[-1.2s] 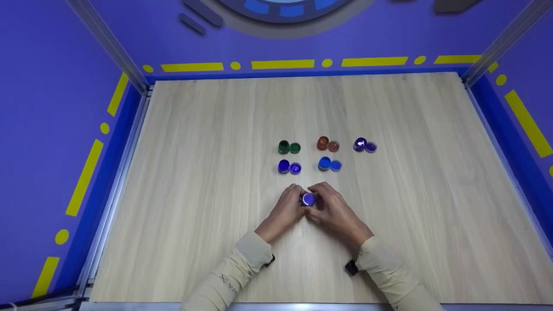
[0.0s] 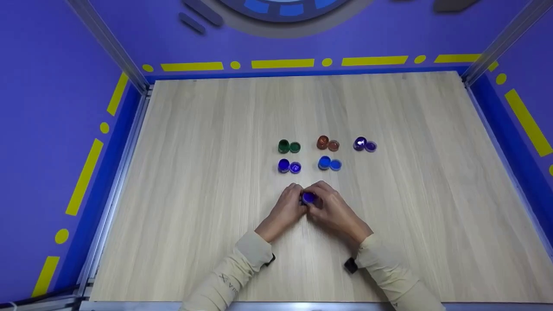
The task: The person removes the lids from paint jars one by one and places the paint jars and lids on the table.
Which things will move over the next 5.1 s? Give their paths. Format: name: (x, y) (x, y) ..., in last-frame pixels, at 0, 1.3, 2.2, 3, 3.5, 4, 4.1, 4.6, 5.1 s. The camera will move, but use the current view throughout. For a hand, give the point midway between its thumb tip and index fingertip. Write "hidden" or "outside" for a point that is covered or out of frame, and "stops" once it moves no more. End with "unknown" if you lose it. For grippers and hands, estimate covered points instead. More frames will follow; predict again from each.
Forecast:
dark blue paint jar: (305, 200) (307, 200) (308, 200) (289, 204) (272, 200) (253, 191) (249, 189) (237, 179) (233, 168)
dark blue paint jar lid: (308, 198) (320, 188) (319, 189) (315, 193) (310, 196) (304, 199) (303, 199) (297, 202) (292, 205)
left hand: (308, 205) (311, 206) (310, 206) (294, 209) (277, 206) (259, 196) (255, 193) (243, 183) (240, 173)
right hand: (309, 202) (320, 192) (322, 192) (317, 196) (312, 200) (305, 203) (304, 204) (299, 207) (293, 209)

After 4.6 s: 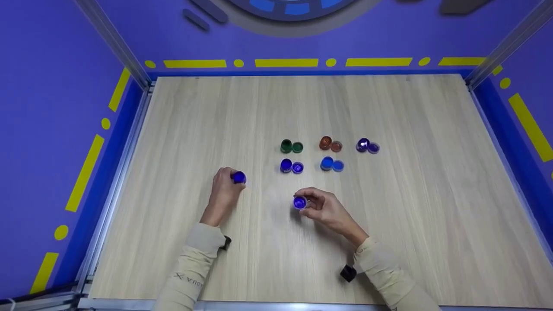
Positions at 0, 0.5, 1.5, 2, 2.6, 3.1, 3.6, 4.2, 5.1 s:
dark blue paint jar: (239, 178) (235, 167) (237, 151) stops
dark blue paint jar lid: (299, 202) (294, 205) (266, 193) (253, 175) (253, 154) (252, 150) stops
left hand: (245, 183) (242, 172) (243, 156) (242, 153) (243, 154) (243, 154) (243, 155) (243, 154) (238, 153)
right hand: (301, 208) (295, 210) (269, 197) (259, 179) (256, 158) (255, 152) (255, 152) (254, 152) (258, 170)

